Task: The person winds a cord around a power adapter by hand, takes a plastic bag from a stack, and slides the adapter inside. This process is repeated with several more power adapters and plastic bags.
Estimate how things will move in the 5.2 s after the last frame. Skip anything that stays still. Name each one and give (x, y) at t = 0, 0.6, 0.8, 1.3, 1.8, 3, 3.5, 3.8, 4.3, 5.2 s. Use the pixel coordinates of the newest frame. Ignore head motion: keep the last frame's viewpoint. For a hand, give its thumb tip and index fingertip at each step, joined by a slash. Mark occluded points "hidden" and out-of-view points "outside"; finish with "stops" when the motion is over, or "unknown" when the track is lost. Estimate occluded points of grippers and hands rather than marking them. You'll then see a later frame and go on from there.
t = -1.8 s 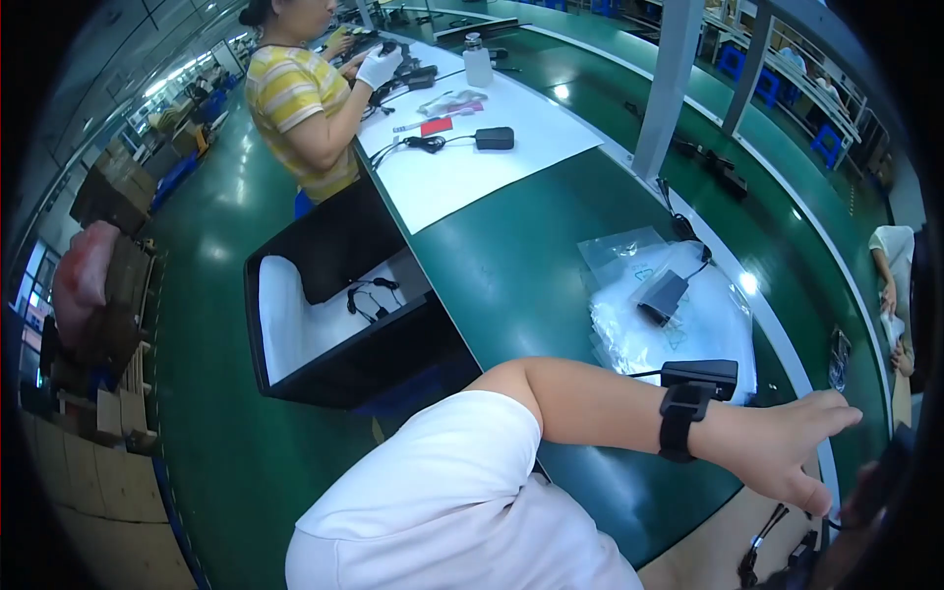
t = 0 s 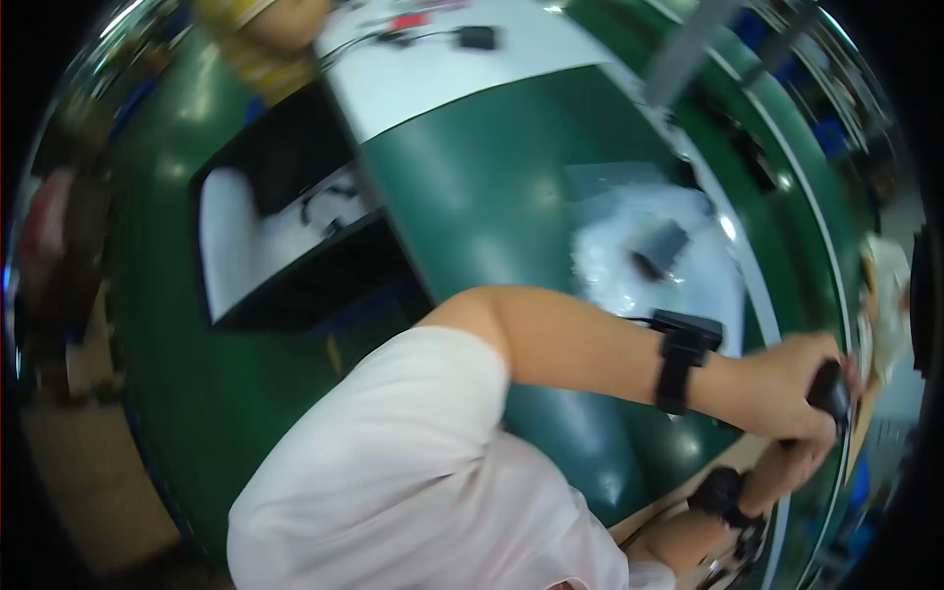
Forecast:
black power adapter with cord: (830, 392) (804, 381) (798, 376) (790, 323) (788, 335) (858, 496) (854, 505) (861, 479) (861, 463) (864, 451)
clear plastic bag: hidden hidden hidden hidden hidden (694, 333) (680, 327) (675, 333) (663, 330) (674, 331)
left hand: (819, 431)/(830, 385) (800, 432)/(817, 367) (795, 426)/(817, 354) (802, 396)/(820, 327) (803, 387)/(807, 332) (644, 359)/(663, 329) (665, 316)/(638, 307) (647, 314)/(633, 304) (656, 323)/(648, 295) (667, 322)/(649, 306)
right hand: (822, 415)/(833, 390) (734, 415)/(823, 355) (737, 450)/(836, 367) (807, 378)/(787, 356) (775, 379)/(766, 359) unknown

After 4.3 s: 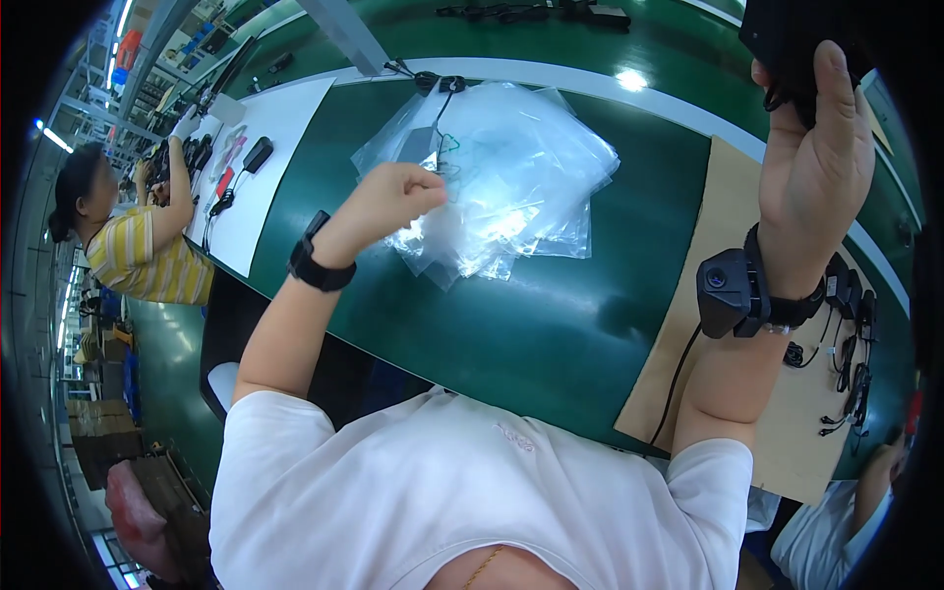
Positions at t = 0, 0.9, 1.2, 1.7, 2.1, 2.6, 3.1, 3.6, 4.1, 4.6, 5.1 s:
black power adapter with cord: (799, 44) (784, 32) (769, 26) (761, 25) (758, 32) (761, 45) (611, 116) (594, 185) (614, 156) (638, 121) (665, 80)
clear plastic bag: (479, 199) (480, 191) (463, 189) (466, 208) (483, 196) (501, 182) (544, 169) (531, 156) (588, 156) (652, 115) (663, 36)
left hand: (454, 203)/(442, 190) (462, 193)/(433, 199) (437, 188)/(431, 193) (437, 194)/(429, 208) (478, 182)/(489, 133) (502, 171)/(466, 175) (606, 205)/(555, 189) (578, 103)/(566, 130) (577, 104)/(549, 118) (622, 123)/(591, 129) (629, 133)/(618, 126)
right hand: (838, 81)/(805, 43) (816, 69)/(791, 36) (803, 62)/(777, 37) (783, 59)/(764, 31) (785, 60)/(761, 39) (803, 60)/(757, 35) (645, 118)/(620, 124) (602, 227)/(617, 173) (631, 258)/(635, 248) (619, 225)/(631, 226) (662, 138)/(668, 81)

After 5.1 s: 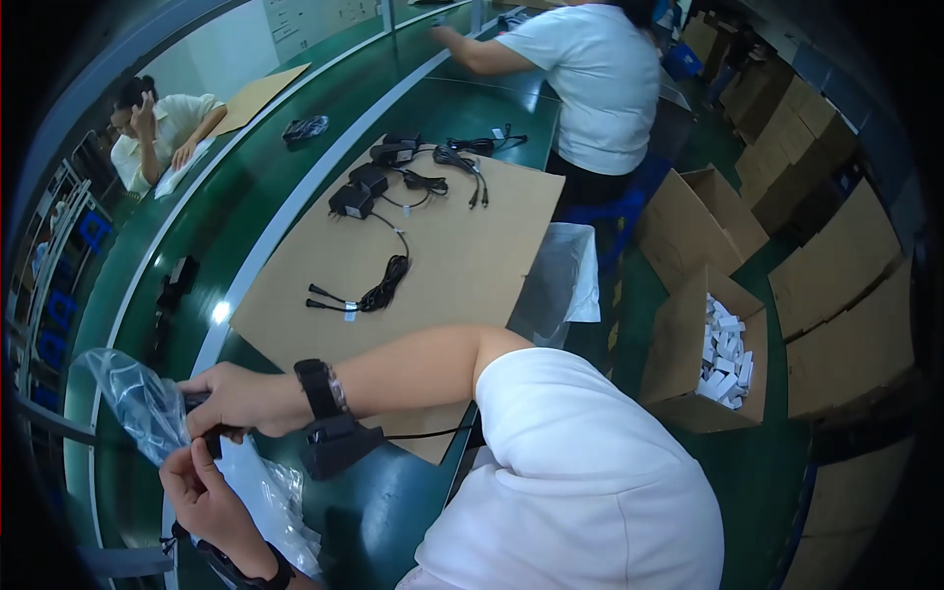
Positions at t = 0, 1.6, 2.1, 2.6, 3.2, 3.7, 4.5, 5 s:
black power adapter with cord: (165, 409) (149, 470) (164, 484) (151, 488) (149, 501) (155, 493) (170, 484) (169, 488)
clear plastic bag: (140, 401) (166, 465) (173, 465) (157, 480) (141, 478) (143, 457) (146, 467) (157, 481)
left hand: (195, 446)/(194, 448) (184, 450)/(194, 442) (130, 479)/(141, 441) (150, 467)/(154, 434) (163, 465)/(147, 452) (173, 472)/(155, 448) (163, 453)/(167, 448) (162, 460)/(167, 455)
right hand: (195, 430)/(169, 397) (189, 429)/(173, 388) (193, 450)/(161, 417) (187, 456)/(163, 415) (164, 395)/(142, 334) (158, 299)/(152, 243) (178, 441)/(176, 437) (179, 418)/(186, 426)

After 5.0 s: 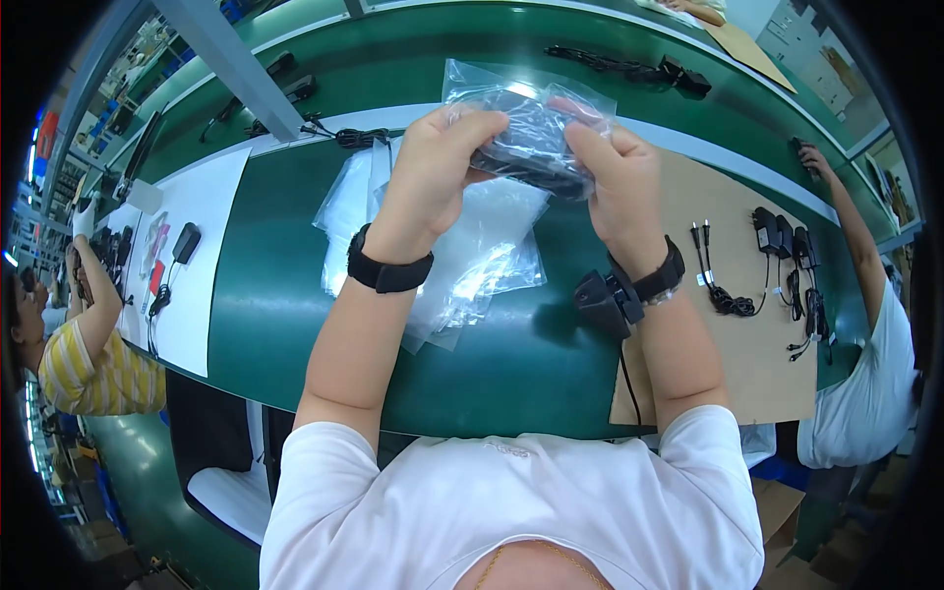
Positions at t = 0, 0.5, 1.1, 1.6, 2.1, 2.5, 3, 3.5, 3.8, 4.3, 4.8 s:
black power adapter with cord: (528, 150) (480, 138) (545, 52) (615, 59) stops
clear plastic bag: (528, 127) (481, 123) (542, 51) (615, 59) stops
black power adapter with cord: (767, 232) (767, 232) (767, 232) (767, 232) (768, 223) (746, 213) outside outside (340, 1) (476, 68) (473, 73)
left hand: (502, 112)/(503, 115) (422, 85)/(415, 99) (129, 170)/(179, 121) (104, 213)/(152, 171) (105, 236)/(170, 204) (592, 188)/(582, 110) (146, 35)/outside outside outside (502, 93)/(491, 76) (512, 96)/(493, 84)
right hand: (575, 129)/(568, 141) (501, 101)/(471, 89) (558, 64)/(552, 43) (683, 220)/(699, 183) (766, 222)/(786, 207) (655, 171)/(614, 138) (597, 219)/(565, 153) (521, 205)/(479, 93) (557, 84)/(543, 47) (532, 94)/(528, 39) (532, 113)/(520, 47)

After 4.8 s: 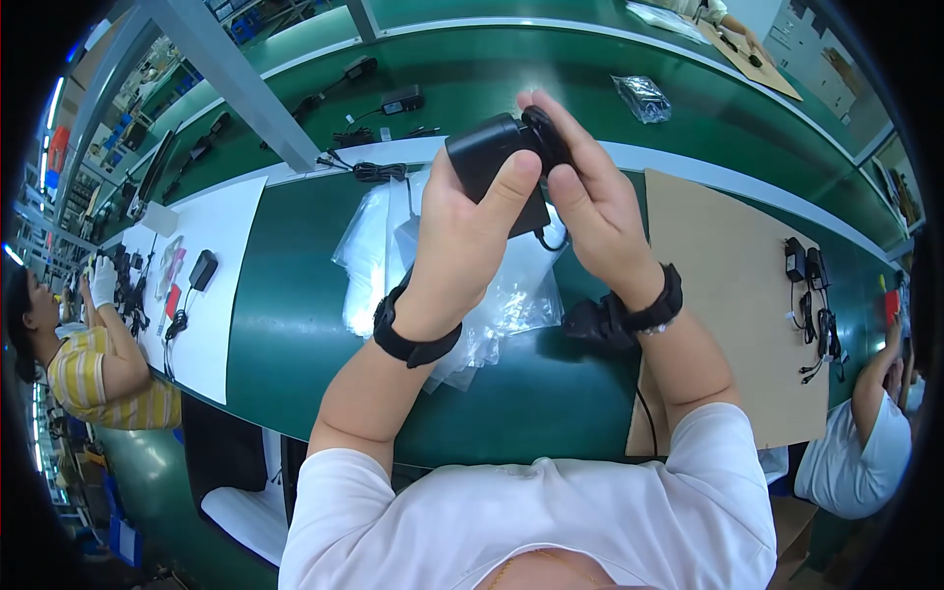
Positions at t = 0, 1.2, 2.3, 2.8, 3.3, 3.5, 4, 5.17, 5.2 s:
black power adapter with cord: (501, 170) (491, 204) (740, 177) (709, 174) (619, 170) (459, 288) (442, 330) (529, 237) (521, 247)
clear plastic bag: hidden hidden (462, 306) (437, 303) (442, 311) (463, 298) (462, 272) (578, 175) (575, 176)
left hand: (532, 155)/(511, 136) (531, 177)/(490, 160) (457, 306)/(439, 313) (425, 285)/(405, 304) (439, 282)/(409, 299) (500, 280)/(454, 284) (472, 210)/(467, 226) (500, 98)/(480, 125) (496, 108)/(482, 139)
right hand: (552, 173)/(538, 97) (521, 215)/(507, 211) (744, 102)/(710, 105) (716, 119)/(682, 104) (658, 112)/(623, 108) (562, 156)/(517, 179) (537, 258)/(549, 214) (556, 169)/(561, 119) (558, 170)/(563, 122)

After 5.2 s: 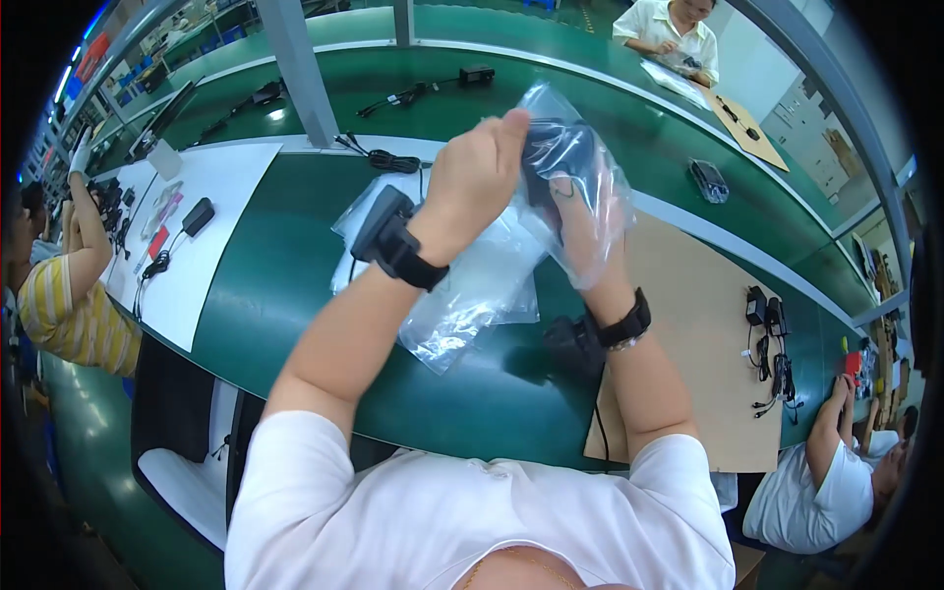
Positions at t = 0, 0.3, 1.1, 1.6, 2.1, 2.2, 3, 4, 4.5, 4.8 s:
black power adapter with cord: (559, 159) (542, 146) (470, 166) (467, 155) (502, 170) (519, 188) (507, 199) (646, 153) (585, 95) (585, 95)
clear plastic bag: (572, 181) (551, 167) (495, 170) (509, 143) (533, 147) (548, 156) (515, 183) (646, 153) (585, 95) (585, 95)
black power adapter with cord: (492, 126) (492, 126) (492, 126) (492, 126) (492, 126) (492, 126) (492, 126) (492, 126) (583, 117) (426, 116)
left hand: (523, 115)/(503, 141) (531, 169)/(514, 188) (492, 174)/(496, 156) (484, 163)/(485, 138) (506, 181)/(502, 147) (495, 176)/(489, 144) (484, 162)/(484, 177) (103, 281)/(193, 382) (324, 171)/(375, 225) (434, 115)/(460, 130)
right hand: (561, 171)/(569, 139) (561, 161)/(566, 139) (537, 196)/(563, 132) (595, 164)/(623, 123) (567, 165)/(539, 165) (564, 174)/(546, 176) (532, 191)/(514, 179) (656, 166)/(666, 157) (585, 119)/(594, 128) (521, 200)/(538, 184)

